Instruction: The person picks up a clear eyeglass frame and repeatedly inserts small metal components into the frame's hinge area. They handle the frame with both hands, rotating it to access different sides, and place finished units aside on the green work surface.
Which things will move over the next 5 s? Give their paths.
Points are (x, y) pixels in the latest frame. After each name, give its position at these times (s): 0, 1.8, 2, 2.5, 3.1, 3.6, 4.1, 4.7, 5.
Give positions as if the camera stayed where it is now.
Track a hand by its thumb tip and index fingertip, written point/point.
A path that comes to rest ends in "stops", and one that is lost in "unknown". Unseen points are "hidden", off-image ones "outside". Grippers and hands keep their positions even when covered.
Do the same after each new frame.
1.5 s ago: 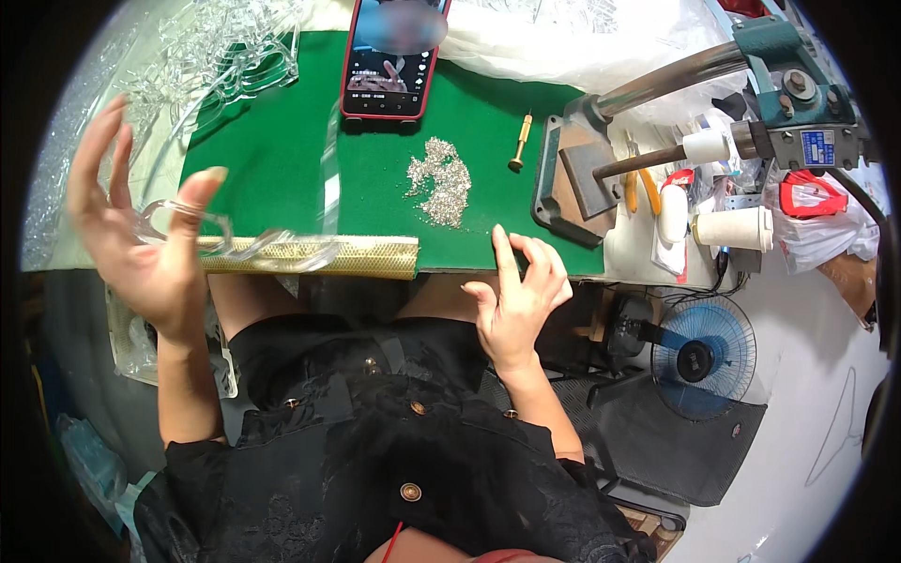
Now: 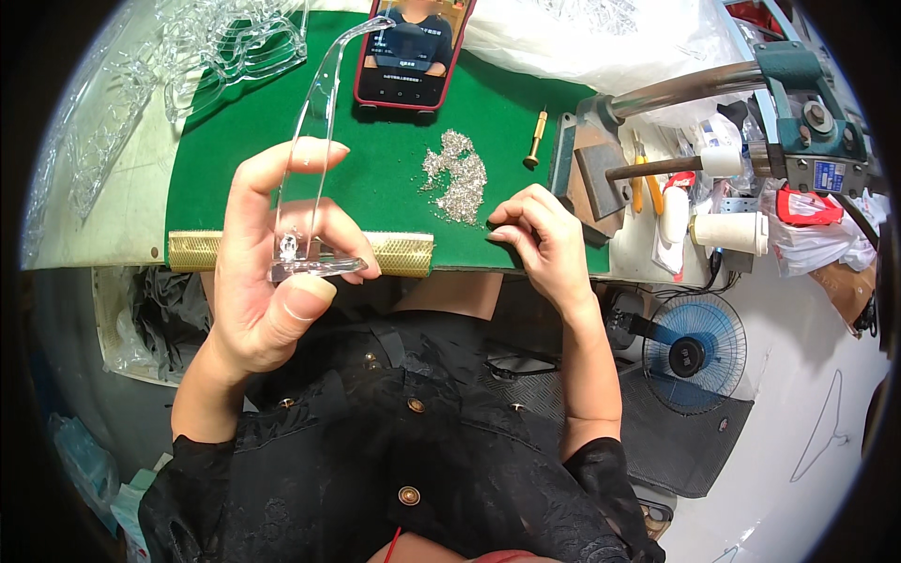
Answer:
clear eyeglass frame: (313, 246) (526, 281) (528, 281) stops
left hand: (320, 294)/(316, 130) (552, 344)/(556, 209) (559, 346)/(562, 205) (559, 344)/(562, 204) (568, 344)/(572, 227) (563, 357)/(573, 216) (566, 355)/(571, 227) (568, 350)/(566, 197) (569, 351)/(564, 194)
right hand: (497, 229)/(500, 218) (547, 293)/(568, 271) (552, 284)/(575, 267) (545, 286)/(574, 267) (555, 310)/(575, 270) (549, 317)/(579, 261) (550, 320)/(577, 263) (548, 281)/(588, 267) (547, 276)/(589, 264)

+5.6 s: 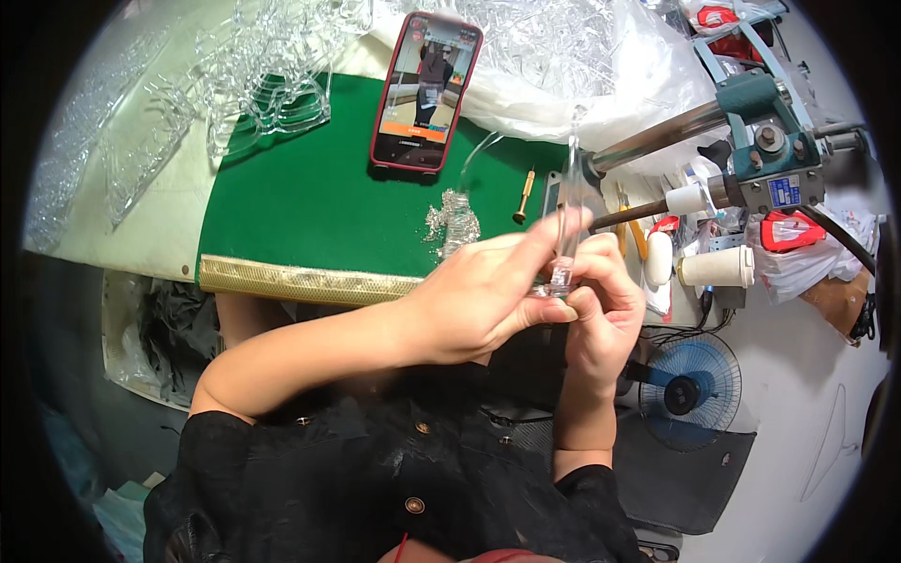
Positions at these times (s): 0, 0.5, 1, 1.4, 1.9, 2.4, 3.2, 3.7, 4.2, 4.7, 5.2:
clear eyeglass frame: (543, 267) (643, 220) (659, 206) (655, 205) (257, 265) (117, 260) (156, 257) (148, 238) (127, 182) hidden hidden
clear eyeglass frame: hidden hidden hidden hidden hidden hidden hidden hidden (285, 130) (286, 91) (283, 235)
press lever with red knob: (853, 245) (853, 245) (853, 245) (806, 306) (835, 234) stops
left hand: (574, 317)/(575, 217) (622, 247)/(606, 237) (647, 233)/(631, 224) (656, 237)/(641, 230) (254, 289)/(280, 281) (97, 260)/(118, 243) (156, 258)/(159, 243) (155, 230)/(157, 210) (146, 137)/(136, 109) (292, 53)/(288, 45) (233, 215)/(283, 152)
right hand: (559, 297)/(556, 268) (680, 230)/(673, 223) (785, 254)/(785, 227) (813, 330)/(811, 315) (455, 224)/(453, 177) (478, 177)/(496, 137) (510, 256)/(514, 250) (506, 260)/(511, 255) (500, 271)/(506, 267) (506, 280)/(506, 260) (498, 295)/(497, 273)

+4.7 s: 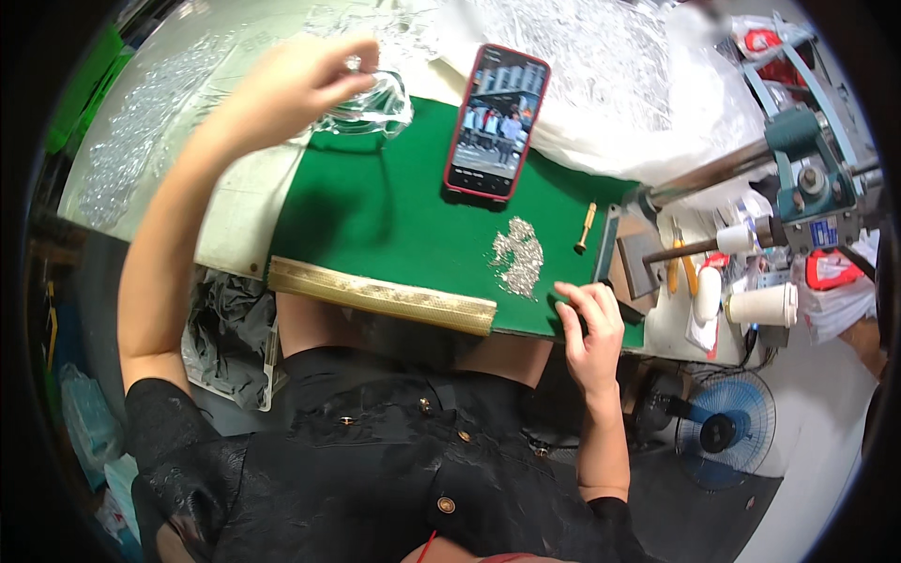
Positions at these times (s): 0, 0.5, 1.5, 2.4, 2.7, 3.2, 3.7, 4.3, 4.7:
clear eyeglass frame: (360, 113) (360, 252) (403, 293) (553, 333) (559, 337) stops
left hand: (369, 78)/(363, 69) (325, 233)/(366, 176) (434, 371)/(426, 236) (561, 370)/(588, 273) (562, 373)/(590, 280) (565, 379)/(594, 285) (569, 379)/(599, 283) (565, 376)/(592, 278) (566, 372)/(595, 277)
right hand: (562, 309)/(563, 290) (553, 322)/(554, 302) (542, 307)/(547, 302) (570, 339)/(592, 326) (575, 333)/(593, 326) (579, 348)/(595, 326) (582, 347)/(596, 328) (578, 342)/(598, 322) (574, 348)/(600, 325)

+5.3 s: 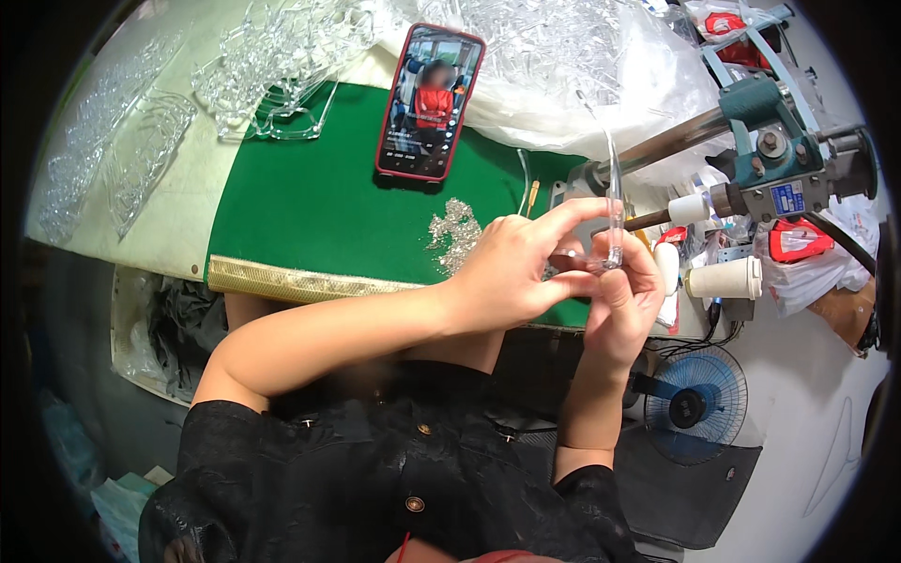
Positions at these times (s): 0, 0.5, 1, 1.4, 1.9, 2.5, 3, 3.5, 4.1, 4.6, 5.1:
clear eyeglass frame: (584, 251) (652, 221) (667, 228) (666, 209) (670, 204) (221, 291) (314, 293) (333, 279) (349, 282) (347, 286) (346, 289)
press lever with red knob: (853, 249) (853, 249) (853, 249) (853, 249) (855, 260) (818, 232) stops
left hand: (588, 285)/(607, 208) (636, 253)/(640, 244) (651, 250)/(655, 243) (652, 233)/(652, 229) (655, 236)/(657, 230) (193, 228)/(135, 172) (347, 324)/(320, 232) (348, 319)/(327, 213) (360, 332)/(348, 212) (359, 344)/(341, 219) (350, 353)/(345, 216)
right hand: (605, 279)/(605, 236) (672, 235)/(667, 229) (691, 236)/(685, 232) (829, 291)/(830, 253) (852, 309)/(862, 263) (482, 323)/(483, 279) (498, 289)/(500, 283) (502, 290)/(502, 286) (492, 285)/(503, 280) (504, 287)/(503, 287) (492, 289)/(501, 290)

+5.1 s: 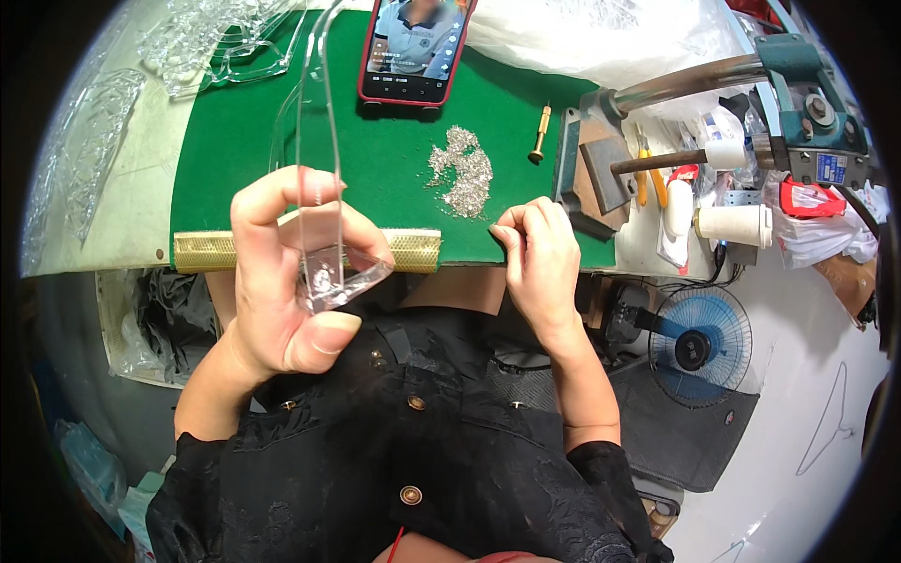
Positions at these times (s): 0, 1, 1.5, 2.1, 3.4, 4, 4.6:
clear eyeglass frame: (332, 260) (541, 278) (520, 252) (444, 213) (465, 237) (516, 261) (527, 259)
left hand: (350, 354)/(321, 159) (569, 343)/(573, 209) (555, 346)/(541, 170) (466, 268)/(445, 90) (495, 304)/(488, 138) (550, 335)/(537, 175) (562, 326)/(549, 178)
right hand: (500, 228)/(511, 229) (567, 302)/(583, 265) (599, 206)/(599, 205) (492, 227)/(498, 220) (475, 228)/(483, 219) (562, 277)/(567, 250) (554, 268)/(578, 238)

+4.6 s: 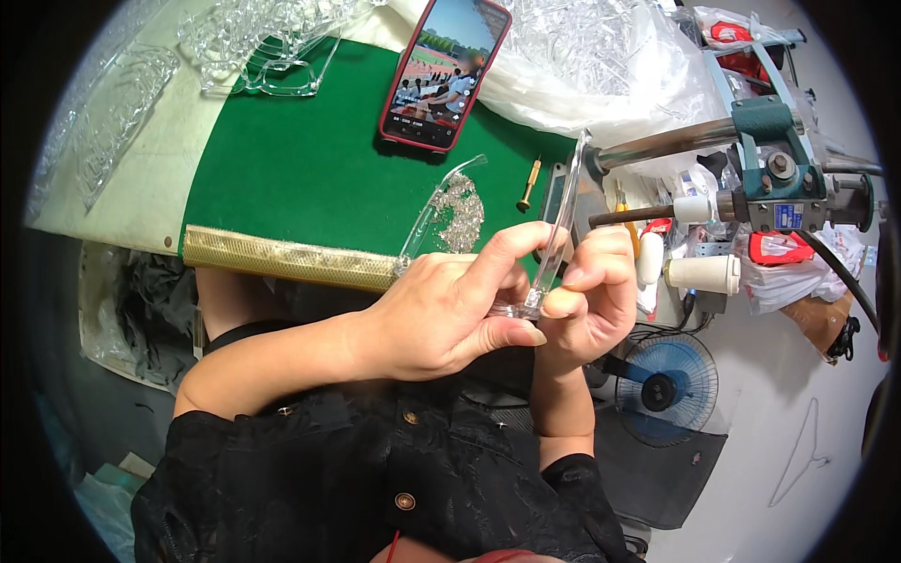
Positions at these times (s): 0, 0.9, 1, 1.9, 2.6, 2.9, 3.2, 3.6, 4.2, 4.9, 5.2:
clear eyeglass frame: (512, 290) (661, 223) (662, 223) (667, 210) (88, 227) (102, 184) hidden hidden hidden hidden hidden
press lever with red knob: (842, 273) (842, 273) (842, 273) (830, 253) hidden hidden hidden hidden hidden (834, 264) (834, 264)
tangled pile of clear eyeglass frames: (259, 42) (259, 42) (259, 42) (259, 42) (259, 42) (259, 42) (259, 42) (259, 42) (259, 42) (259, 42) (280, 36)
left hand: (539, 346)/(535, 225) (643, 243)/(628, 232) (645, 242)/(629, 232) (645, 240)/(635, 226) (71, 229)/(92, 209) (107, 194)/(129, 203) (114, 162)/(125, 93) (100, 140)/(123, 77) unknown
right hand: (535, 298)/(556, 276) (691, 228)/(687, 219) (692, 227)/(688, 218) (833, 319)/(846, 289) (589, 246)/(599, 236) (582, 253)/(588, 247) (557, 247)/(562, 243) (545, 255)/(547, 253) (536, 268)/(533, 259) (533, 261)/(531, 250) (538, 255)/(540, 248)

